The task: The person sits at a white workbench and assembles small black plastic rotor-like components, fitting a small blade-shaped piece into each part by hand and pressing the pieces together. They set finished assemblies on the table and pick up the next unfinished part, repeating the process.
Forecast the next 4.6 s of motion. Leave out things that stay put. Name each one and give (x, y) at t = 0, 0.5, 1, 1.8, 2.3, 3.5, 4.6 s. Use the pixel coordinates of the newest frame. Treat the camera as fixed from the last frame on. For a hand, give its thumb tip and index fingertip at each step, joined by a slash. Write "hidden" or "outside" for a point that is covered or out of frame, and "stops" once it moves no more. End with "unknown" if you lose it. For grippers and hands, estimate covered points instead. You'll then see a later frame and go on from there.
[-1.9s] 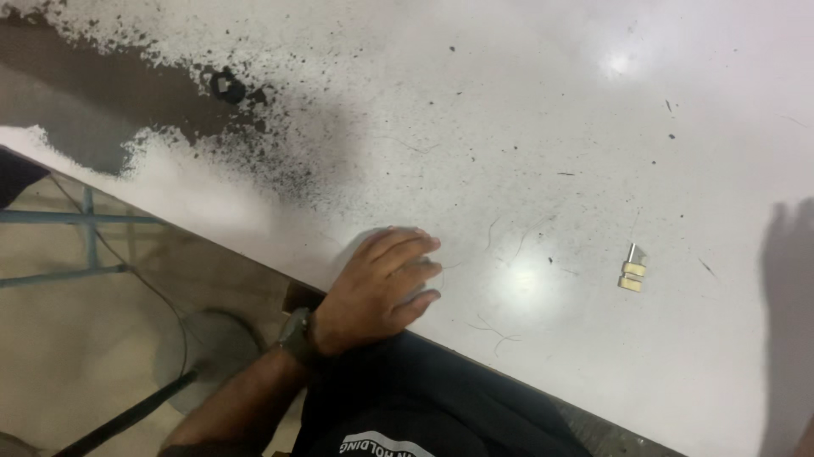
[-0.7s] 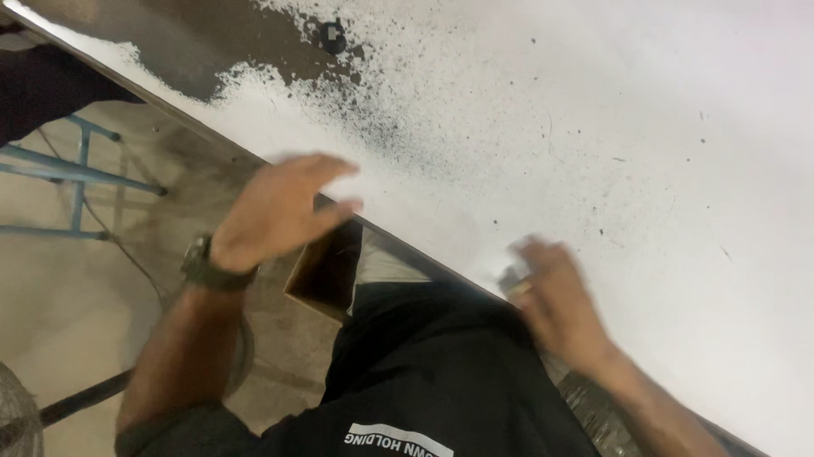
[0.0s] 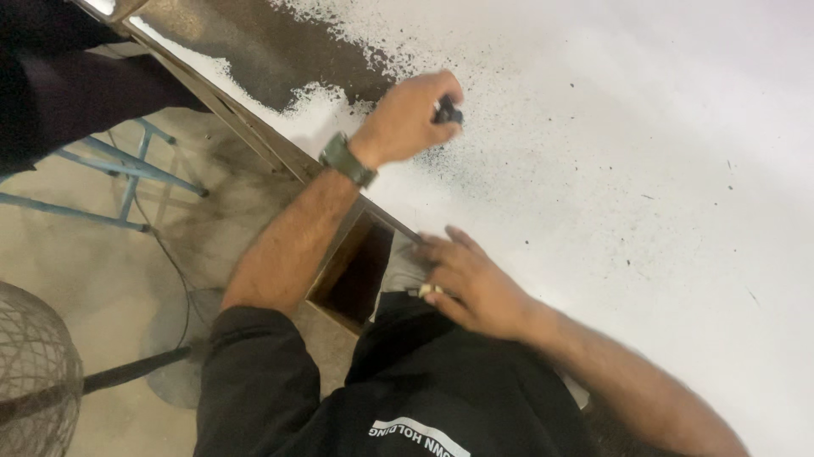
small blade with yellow tape grip: (426, 291) (657, 322) (608, 305) (632, 317) (641, 337) (584, 340) (595, 321)
small black coil bobbin: (446, 112) (577, 308) (565, 306) (569, 310) (569, 310) (560, 313) (567, 310)
left hand: (463, 127)/(460, 109) (582, 329)/(584, 301) (556, 319)/(561, 307) (546, 319)/(552, 312) (549, 320)/(554, 311) (548, 318)/(550, 312) (544, 313)/(550, 299)
right hand: (443, 290)/(444, 278) (631, 341)/(641, 333) (552, 323)/(575, 309) (590, 339)/(613, 334) (605, 343)/(626, 340) (554, 340)/(569, 335) (572, 339)/(581, 331)

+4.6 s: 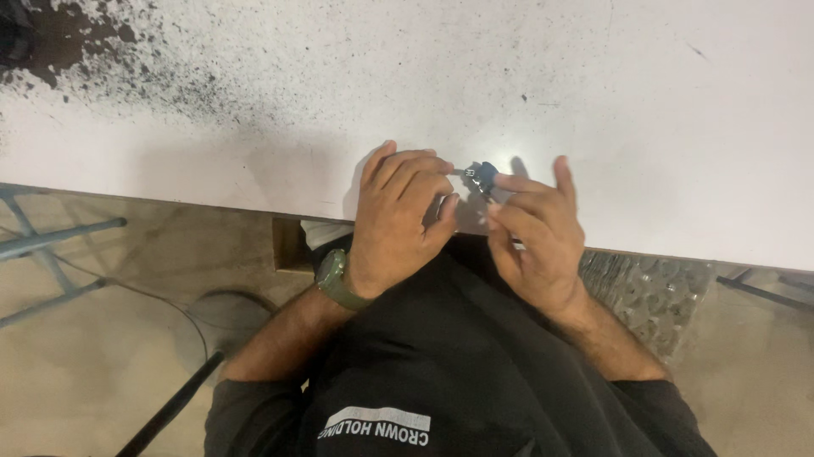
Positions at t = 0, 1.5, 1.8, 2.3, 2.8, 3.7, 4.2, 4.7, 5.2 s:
small blade with yellow tape grip: (490, 202) (493, 162) (493, 166) (487, 169) (496, 227) (760, 163) (538, 146) (543, 151) (541, 163)
small black coil bobbin: (481, 176) (465, 188) (466, 190) (462, 195) (481, 198) outside hidden hidden hidden
black multi-pole stator ring: (8, 38) (8, 38) (8, 38) (8, 38) (8, 38) (8, 38) (8, 38) outside (458, 174)
left hand: (452, 200)/(449, 182) (446, 201)/(442, 191) (451, 210)/(459, 197) (441, 204)/(438, 196) (464, 215)/(455, 208) (239, 191)/(235, 189) (119, 128)/outside outside (474, 224)/(501, 146)
right hand: (496, 209)/(495, 203) (461, 208)/(481, 175) (465, 209)/(481, 181) (463, 213)/(477, 183) (489, 224)/(497, 220) (737, 177)/(761, 168) (537, 157)/(549, 133) (541, 160)/(558, 133) (540, 175)/(554, 149)

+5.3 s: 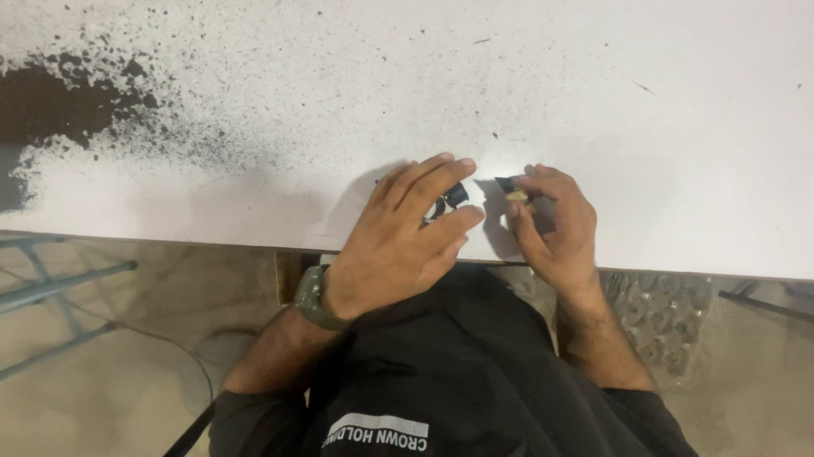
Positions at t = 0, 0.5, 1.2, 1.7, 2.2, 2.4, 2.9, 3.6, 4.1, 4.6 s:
small blade with yellow tape grip: (515, 194) (465, 219) (466, 229) (472, 231) (590, 208) (585, 211) (569, 233) (563, 227) (567, 186) (469, 227)
black multi-pole stator ring: (444, 206) (431, 208) (440, 202) (440, 205) (426, 214) stops
left hand: (456, 240)/(470, 204) (433, 211)/(428, 199) (441, 219)/(436, 209) (435, 214)/(429, 207) (329, 212)/(306, 188) (334, 228)/(310, 200) (329, 231)/(331, 203) unknown
right hand: (516, 203)/(524, 183) (459, 224)/(470, 206) (456, 224)/(462, 212) (462, 229)/(472, 217) (589, 225)/(592, 214) (583, 233)/(582, 215) (550, 251)/(555, 238) (538, 259)/(552, 231) (553, 206)/(560, 190) (459, 233)/(476, 214)

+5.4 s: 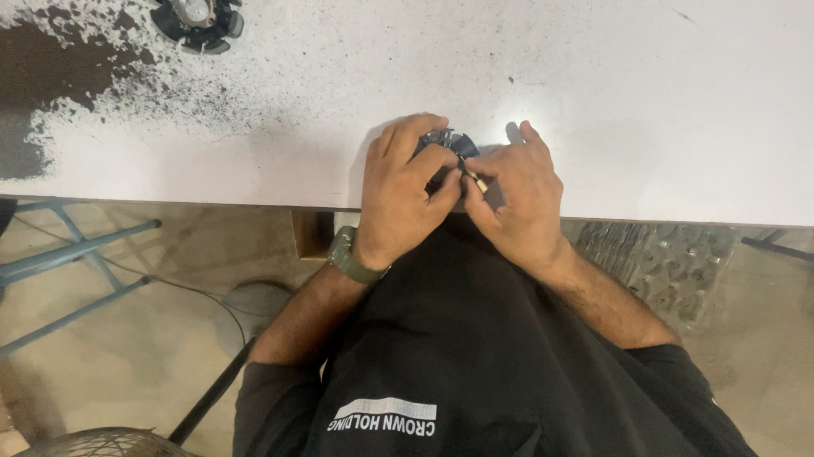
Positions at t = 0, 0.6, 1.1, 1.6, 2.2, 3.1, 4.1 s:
small blade with yellow tape grip: (478, 182) (481, 183) (481, 184) (497, 172) (488, 164) stops
black multi-pole stator ring: (446, 155) (451, 154) (453, 155) (441, 164) (448, 161) (445, 172) (442, 169)
left hand: (453, 173)/(449, 163) (443, 164)/(439, 158) (443, 164)/(438, 157) (422, 170)/(407, 161) (440, 163)/(434, 141) (445, 130)/(442, 122) (433, 160)/(434, 154)
right hand: (470, 177)/(474, 166) (470, 178)/(475, 167) (472, 177)/(472, 168) (485, 171)/(496, 158) (474, 161)/(481, 151) stops

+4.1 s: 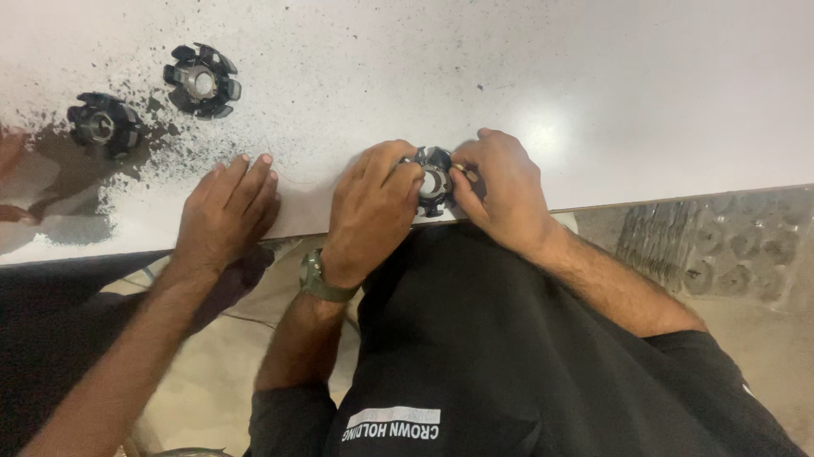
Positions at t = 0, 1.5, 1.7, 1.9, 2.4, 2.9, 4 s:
small blade with yellow tape grip: (466, 173) (454, 188) (458, 189) (457, 189) (464, 175) (457, 178) (595, 85)
black multi-pole stator ring: (431, 182) (438, 175) (440, 176) (441, 175) (435, 177) (436, 175) (568, 87)
black multi-pole stator ring: (201, 80) (201, 80) (201, 80) (201, 80) (201, 80) (201, 80) (307, 224)
left hand: (417, 176)/(415, 170) (417, 181)/(412, 173) (420, 181)/(413, 172) (422, 180)/(414, 170) (395, 217)/(387, 212) (366, 211)/(360, 216) (355, 232)/(283, 179)
right hand: (453, 173)/(457, 159) (450, 190)/(446, 180) (450, 187)/(444, 179) (451, 183)/(443, 179) (457, 174)/(459, 166) (450, 176)/(449, 167) (586, 91)/(601, 72)

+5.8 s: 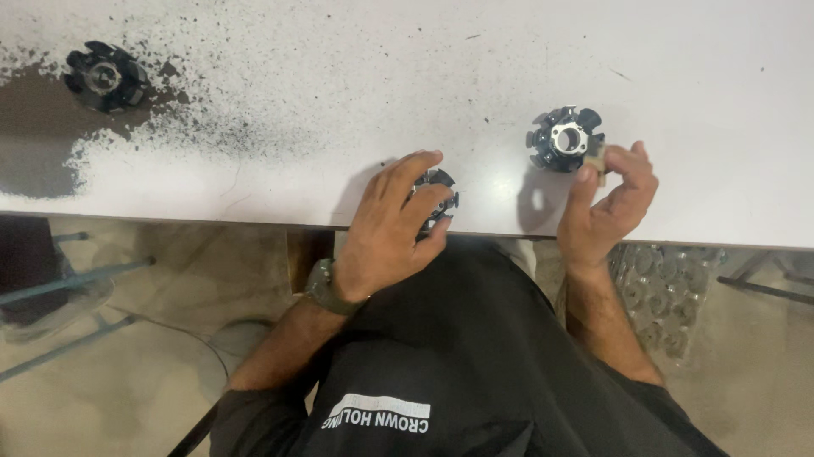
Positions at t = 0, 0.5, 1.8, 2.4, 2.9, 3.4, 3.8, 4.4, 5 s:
small blade with yellow tape grip: (595, 159) (459, 207) (461, 211) (469, 189) (473, 178) (472, 177) (480, 192) (493, 173) (491, 173)
black multi-pole stator ring: (430, 203) (424, 197) (426, 194) (419, 187) (424, 184) (425, 181) (416, 198) (420, 197) (424, 200)
left hand: (443, 223)/(443, 185) (426, 204)/(421, 189) (429, 201)/(422, 192) (436, 192)/(423, 179) (436, 186)/(425, 172) (436, 184)/(425, 166) (411, 187)/(405, 186) (401, 195)/(388, 187) (423, 187)/(423, 175)
right hand: (582, 164)/(603, 156) (451, 207)/(454, 195) (455, 210)/(455, 198) (463, 189)/(462, 181) (471, 183)/(471, 179) (469, 183)/(469, 179) (479, 196)/(489, 184) (498, 184)/(496, 177) (497, 185)/(496, 179)

